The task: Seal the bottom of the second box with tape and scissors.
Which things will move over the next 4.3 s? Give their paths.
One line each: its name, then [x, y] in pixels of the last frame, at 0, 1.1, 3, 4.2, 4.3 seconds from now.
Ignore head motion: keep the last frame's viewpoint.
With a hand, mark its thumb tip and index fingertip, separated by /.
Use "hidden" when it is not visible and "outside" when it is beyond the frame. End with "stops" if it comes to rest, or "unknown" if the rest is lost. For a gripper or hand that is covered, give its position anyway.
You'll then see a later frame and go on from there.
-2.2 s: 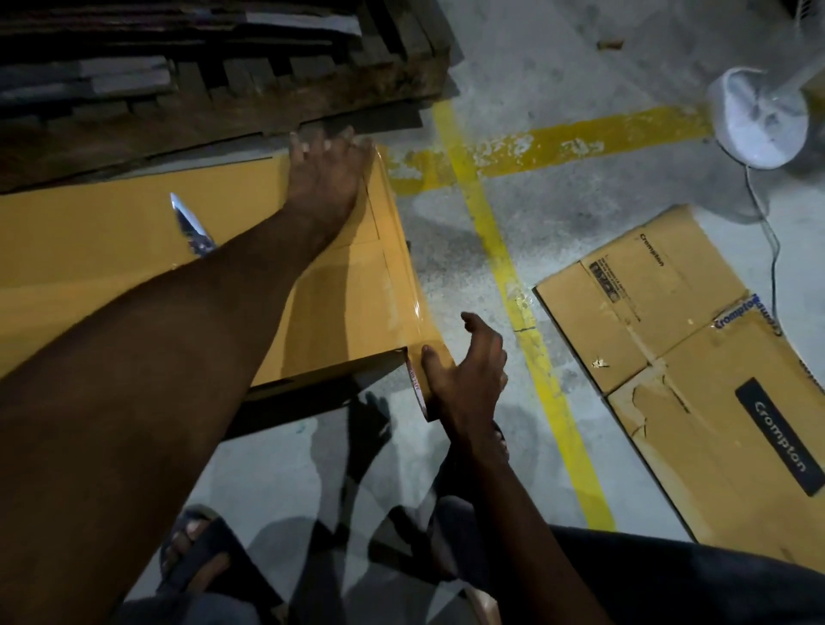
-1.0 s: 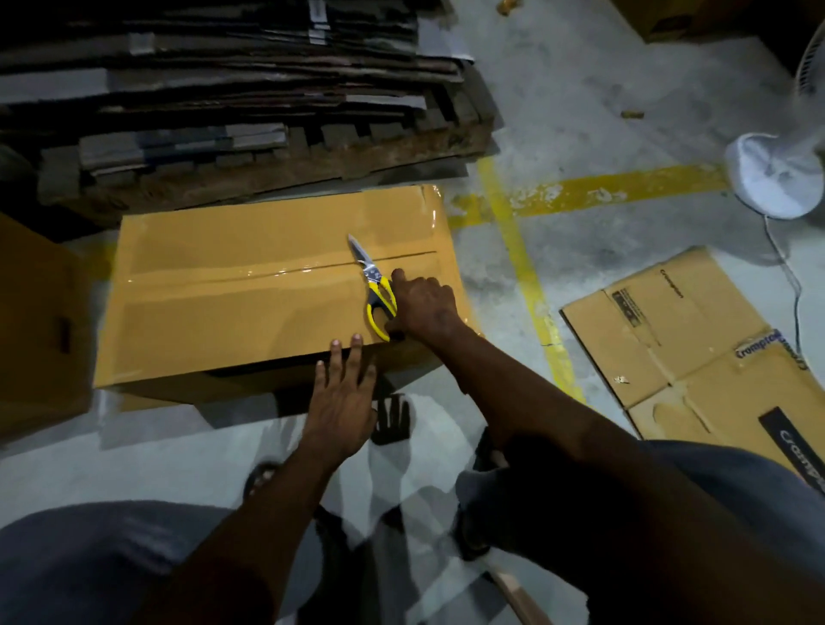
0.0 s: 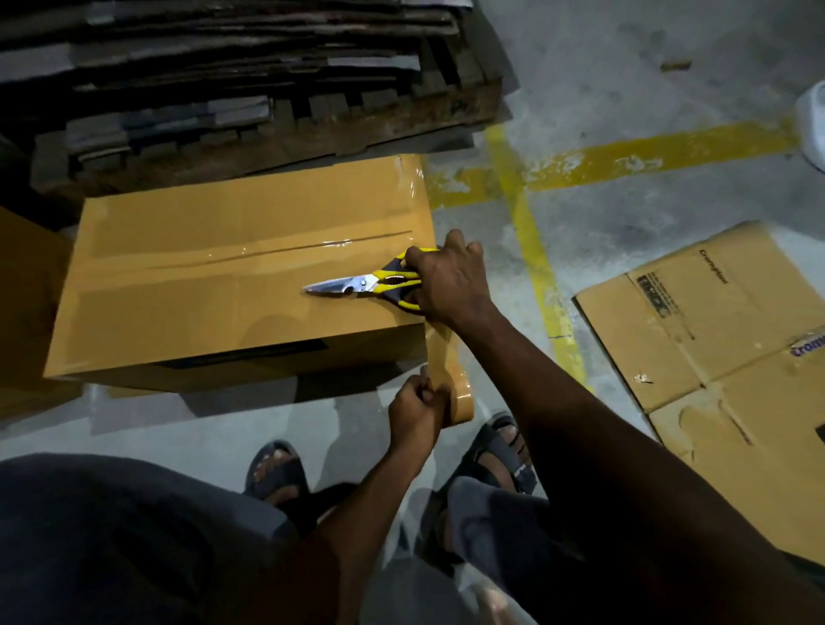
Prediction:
yellow-handled scissors: [376, 283] [537, 352] [502, 351] [349, 248] [355, 252]
roll of brown tape: [452, 394] [462, 411] [448, 438] [268, 280] [273, 283]
left hand: [444, 387]/[439, 388] [452, 390]/[459, 357] [445, 411]/[461, 383] [265, 252]/[271, 205] [269, 252]/[278, 209]
right hand: [408, 292]/[414, 263] [551, 383]/[551, 371] [511, 386]/[527, 358] [366, 271]/[381, 275] [406, 270]/[399, 282]

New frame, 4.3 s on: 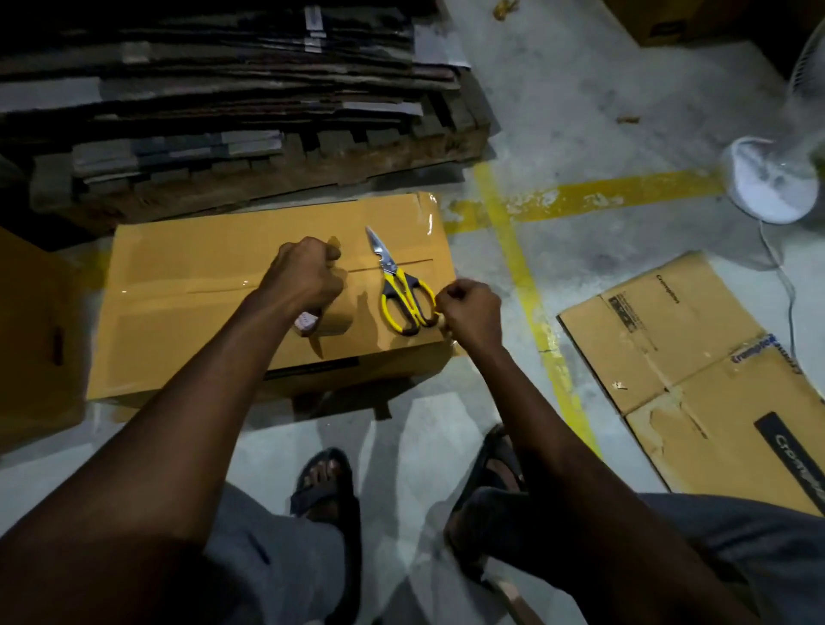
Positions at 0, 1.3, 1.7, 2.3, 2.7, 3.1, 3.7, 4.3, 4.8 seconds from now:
roll of brown tape: [327, 309] [355, 309] [346, 289] [368, 265] [376, 261] [382, 252] [388, 256] [368, 286] [375, 279]
left hand: [328, 282]/[331, 244] [360, 278]/[362, 241] [343, 260]/[340, 217] [354, 242]/[356, 205] [365, 242]/[364, 205] [369, 239]/[368, 202] [374, 237]/[372, 197] [361, 255]/[365, 208] [371, 246]/[374, 197]
right hand: [441, 297]/[435, 307] [449, 329]/[463, 332] [443, 265]/[450, 279] [425, 197]/[440, 202] [424, 197]/[431, 182] [424, 198]/[428, 208] [412, 223]/[425, 199] [455, 350]/[466, 338] [443, 331]/[462, 326]

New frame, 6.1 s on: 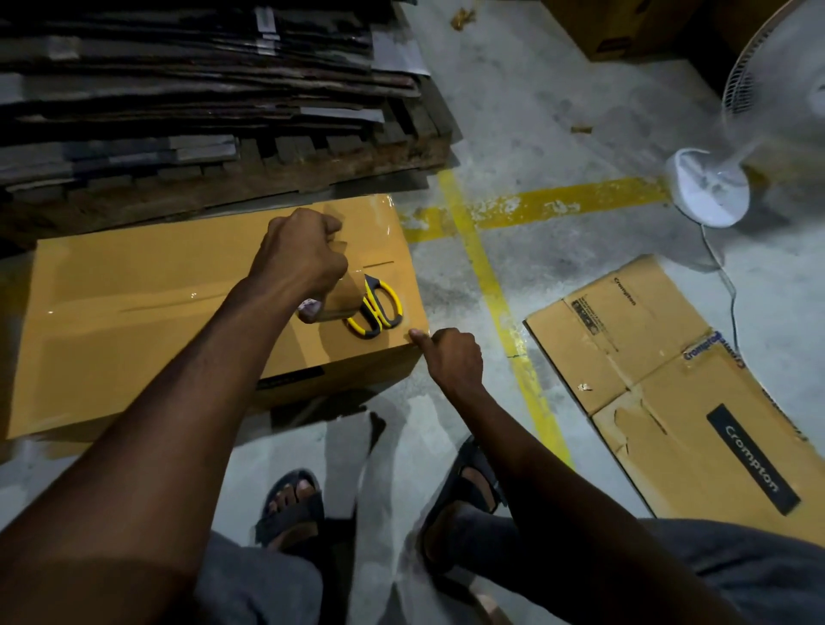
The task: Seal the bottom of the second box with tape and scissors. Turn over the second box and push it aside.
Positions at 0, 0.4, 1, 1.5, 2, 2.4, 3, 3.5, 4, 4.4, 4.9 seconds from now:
yellow-handled scissors: [370, 300] [370, 300] [409, 289] [463, 317] [463, 319] [461, 316] [531, 358] [526, 373] [525, 381] [533, 370] [533, 370]
roll of brown tape: [334, 294] [318, 288] [353, 323] [390, 340] [384, 338] [381, 330] [498, 306] [522, 328] [512, 332] stops
left hand: [329, 259]/[330, 209] [313, 271]/[308, 212] [351, 314]/[366, 250] [394, 341]/[421, 284] [385, 349]/[402, 292] [396, 325]/[409, 291] [514, 321]/[514, 297] [531, 336]/[523, 330] [505, 342]/[504, 324] [479, 303]/[483, 272] [184, 258]/[151, 201]
right hand: [416, 324]/[435, 357] [390, 305]/[412, 285] [416, 313]/[416, 290] [476, 338]/[458, 310] [475, 340]/[455, 312] [472, 333]/[455, 306] [511, 320]/[511, 333] [522, 337]/[524, 347] [527, 334]/[529, 342] [492, 270]/[490, 264] [334, 246]/[353, 217]

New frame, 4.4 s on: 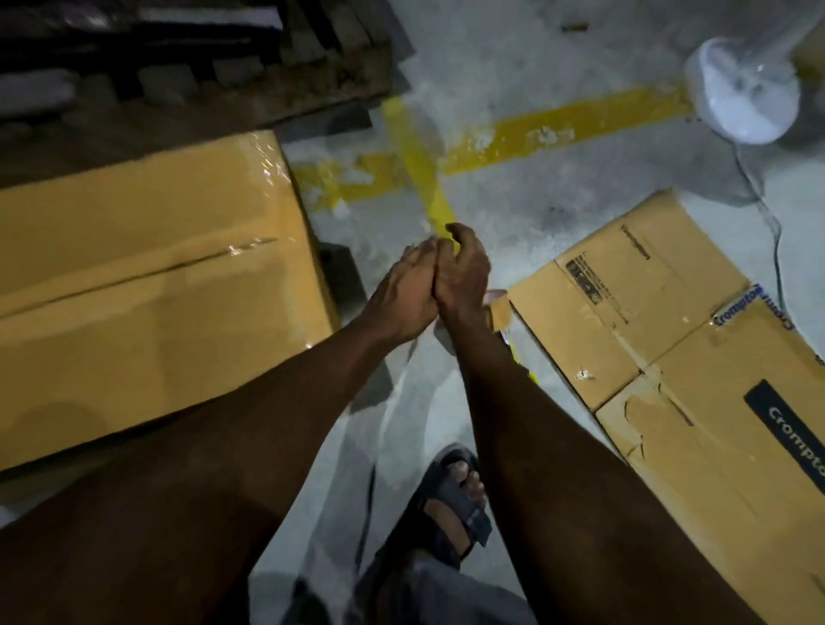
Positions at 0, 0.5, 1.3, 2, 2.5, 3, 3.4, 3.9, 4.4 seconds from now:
brown Crompton cardboard box: [148, 303] [148, 303] [144, 287] [198, 308] [167, 245] [141, 285] [110, 318] [128, 319] [154, 317]
left hand: [420, 287]/[424, 239] outside outside outside outside outside outside outside outside
right hand: [437, 236]/[439, 226] [141, 226]/[182, 172] [244, 157]/[331, 163] [323, 248]/[381, 244] [359, 168]/[398, 187] [413, 264]/[398, 292] [225, 282]/[271, 291] [197, 479]/[235, 407] [122, 310]/[149, 203]

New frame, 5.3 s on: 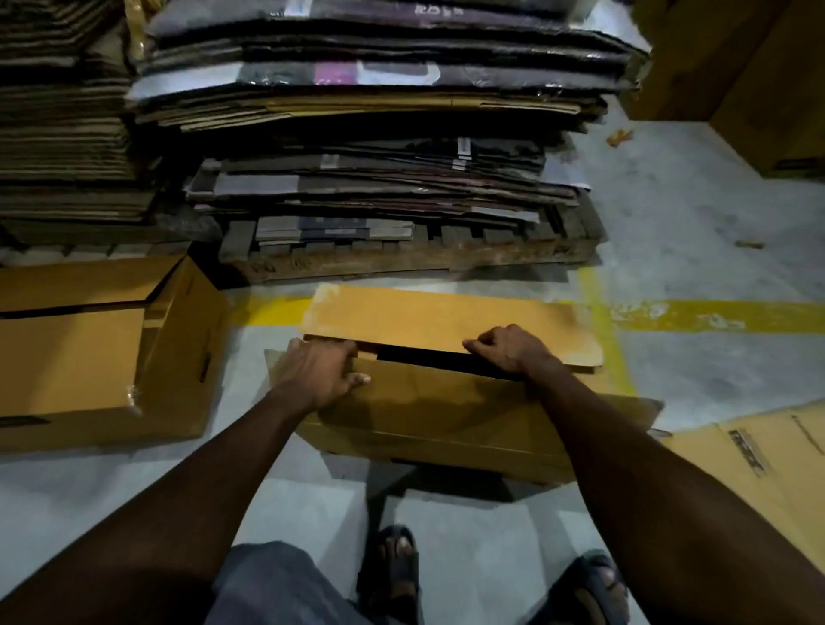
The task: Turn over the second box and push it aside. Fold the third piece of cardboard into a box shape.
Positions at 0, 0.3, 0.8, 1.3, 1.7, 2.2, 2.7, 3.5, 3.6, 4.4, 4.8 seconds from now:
brown Crompton cardboard box: [445, 380] [452, 376] [451, 367] [440, 332] [206, 223] hidden outside outside outside outside outside
left hand: [368, 373]/[353, 353] [375, 361]/[366, 312] [374, 342]/[342, 315] [343, 298]/[305, 266] [93, 178]/[13, 119] outside outside outside outside outside [465, 271]/[440, 181]
right hand: [465, 341]/[478, 349] [504, 319]/[510, 316] [557, 359]/[585, 345] [581, 302]/[608, 291] [547, 114]/[589, 101] outside/[29, 116] outside outside outside outside [539, 247]/[560, 182]

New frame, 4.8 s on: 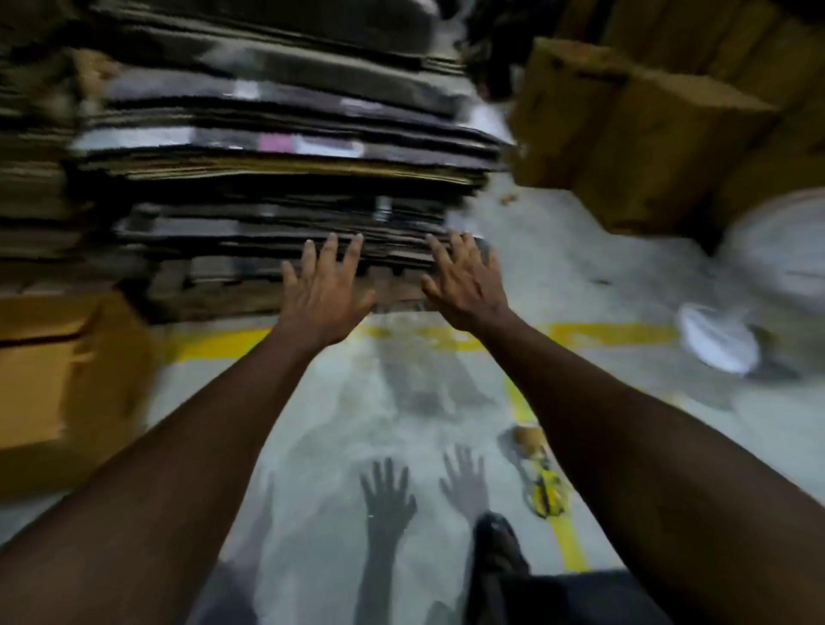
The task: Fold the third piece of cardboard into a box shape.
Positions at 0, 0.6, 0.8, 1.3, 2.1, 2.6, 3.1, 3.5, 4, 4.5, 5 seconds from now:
flattened Crompton carton with printed tape: [583, 410] [583, 410] [583, 410] [738, 529] outside [823, 369] [418, 294] [332, 370] [332, 367] [331, 370] [329, 375]
left hand: [373, 292]/[353, 234] [654, 461]/[662, 426] [627, 506]/[611, 473] [609, 491]/[589, 490] [744, 478]/[745, 477] [707, 312]/[709, 310] [352, 259]/[360, 252] [276, 362]/[285, 361] [316, 348]/[307, 349] [315, 348]/[311, 362] [313, 340]/[311, 349]
right hand: [420, 276]/[431, 235] [678, 475]/[706, 456] [645, 523]/[671, 506] [627, 554]/[650, 529] [793, 525]/[780, 513] [784, 365]/[767, 357] [469, 288]/[467, 275] [395, 340]/[388, 338] [397, 345]/[393, 326] [388, 353]/[404, 323] [376, 363]/[388, 322]

